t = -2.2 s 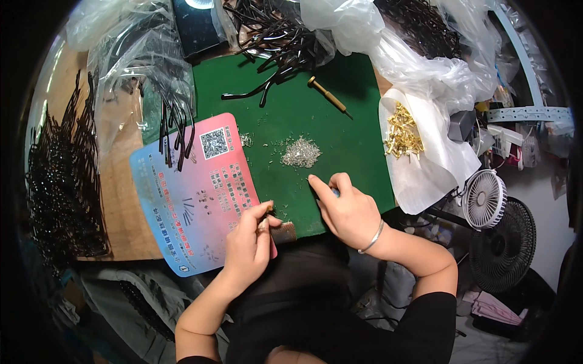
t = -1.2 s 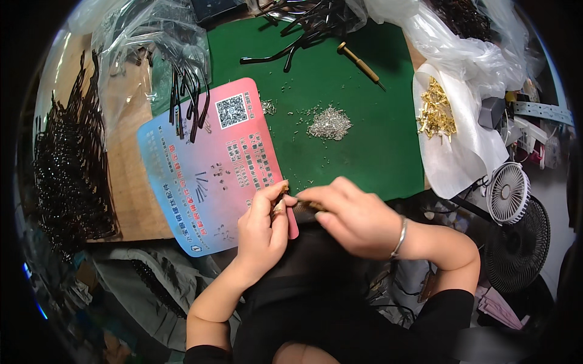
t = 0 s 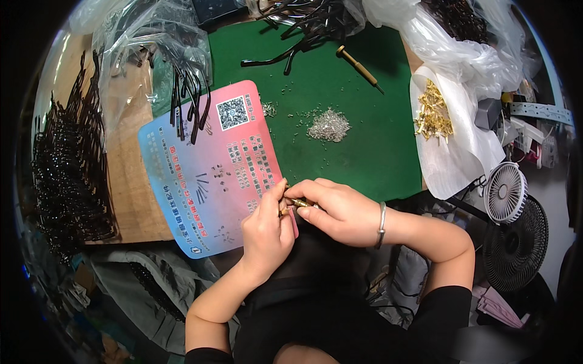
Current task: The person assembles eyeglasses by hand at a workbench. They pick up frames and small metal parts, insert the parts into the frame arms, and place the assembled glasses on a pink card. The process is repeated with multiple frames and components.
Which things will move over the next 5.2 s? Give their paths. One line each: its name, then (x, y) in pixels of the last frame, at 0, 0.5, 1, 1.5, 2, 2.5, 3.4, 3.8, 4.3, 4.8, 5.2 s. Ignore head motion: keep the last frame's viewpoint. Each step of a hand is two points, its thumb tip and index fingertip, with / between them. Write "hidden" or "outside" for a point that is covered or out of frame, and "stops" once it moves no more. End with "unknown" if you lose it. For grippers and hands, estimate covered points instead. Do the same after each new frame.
brass screwdriver with blue cap: (301, 203) (335, 173) outside (430, 9) (445, 31) (462, 68) (312, 220) (327, 208) (348, 192) (342, 188) (314, 191)
dark eyeglass frame front: hidden hidden hidden (416, 5) (437, 56) (444, 51) (286, 215) (279, 232) (282, 232) (277, 236) (277, 238)
dark temple arm: (283, 200) (264, 167) (269, 225) (252, 206) (217, 196) (199, 206) (228, 221) (227, 222) (242, 231) (229, 218) (218, 203)
dark temple arm: hidden hidden (251, 238) (236, 215) (232, 233) (253, 230) (280, 226) (274, 230) (281, 230) (279, 231) (278, 235)
bunch of dark eyeglass fronts: hidden hidden hidden (404, 5) (422, 30) (428, 49) stops
left hand: (283, 206)/(281, 179) (270, 182)/(282, 158) (234, 213)/(262, 153) (243, 217)/(257, 158) (246, 191)/(249, 196) (236, 190)/(233, 186) (258, 184)/(259, 178) (257, 192)/(263, 182) (250, 201)/(266, 180) (258, 203)/(273, 183) (252, 198)/(271, 181)
right hand: (303, 210)/(290, 197) (340, 190)/(334, 166) outside (419, 18)/(422, 20) (450, 65)/(453, 66) (448, 84)/(448, 79) (309, 235)/(305, 223) (343, 211)/(332, 186) (341, 204)/(324, 181) (331, 207)/(309, 184) (304, 210)/(283, 191)

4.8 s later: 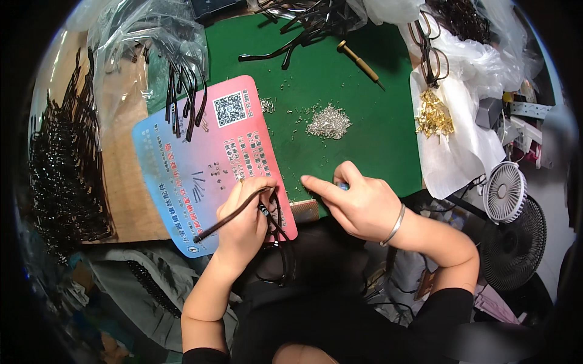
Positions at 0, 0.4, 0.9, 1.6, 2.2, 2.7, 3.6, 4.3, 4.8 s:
brass screwdriver with blue cap: (343, 187) (314, 189) (306, 189) (330, 177) (346, 181) (330, 186) (303, 210) (299, 207) (294, 207)
dark eyeglass frame front: (276, 235) (276, 237) (276, 237) (272, 203) (264, 188) (253, 177) (248, 170) (253, 166) (185, 224)
dark temple arm: (228, 217) (216, 201) (221, 200) (205, 211) (212, 157) (192, 154) (174, 123) (182, 121) (224, 169)
dark temple arm: (278, 229) (276, 234) (281, 233) (277, 213) (188, 234) (282, 286) (240, 279) (244, 276) (164, 202)
left hand: (256, 201)/(272, 181) (251, 196)/(270, 179) (251, 195)/(268, 178) (242, 176)/(252, 152) (229, 191)/(228, 181) (287, 235)/(285, 227) (267, 223)/(264, 224) (276, 221)/(268, 221) (238, 222)/(234, 220)
right hand: (330, 205)/(309, 182) (304, 208)/(283, 189) (310, 199)/(282, 182) (313, 207)/(303, 177) (338, 194)/(322, 177) (339, 197)/(313, 180) (308, 226)/(282, 221) (305, 219)/(283, 208) (308, 215)/(295, 195)

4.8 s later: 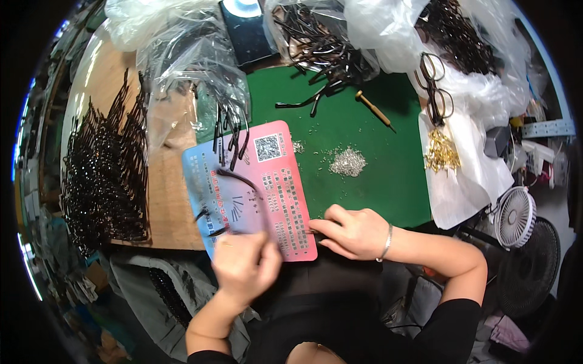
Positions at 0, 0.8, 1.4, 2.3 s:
brass screwdriver with blue cap: (314, 231) (329, 222) (428, 143) (351, 222)
dark eyeglass frame front: (223, 235) (199, 242) stops
dark temple arm: (259, 196) (227, 188) stops
dark temple arm: (205, 217) (184, 208) (166, 199) (166, 199)
dark temple arm pair: hidden (217, 99) (272, 220) (295, 280)
small gold hinge piece: hidden hidden (433, 132) (328, 249)
left hand: (266, 240)/(263, 237) (213, 105)/(209, 91) (273, 226)/(280, 207) (321, 253)/(334, 247)
right hand: (326, 239)/(316, 221) (337, 235)/(333, 218) (428, 152)/(431, 148) (334, 248)/(333, 240)

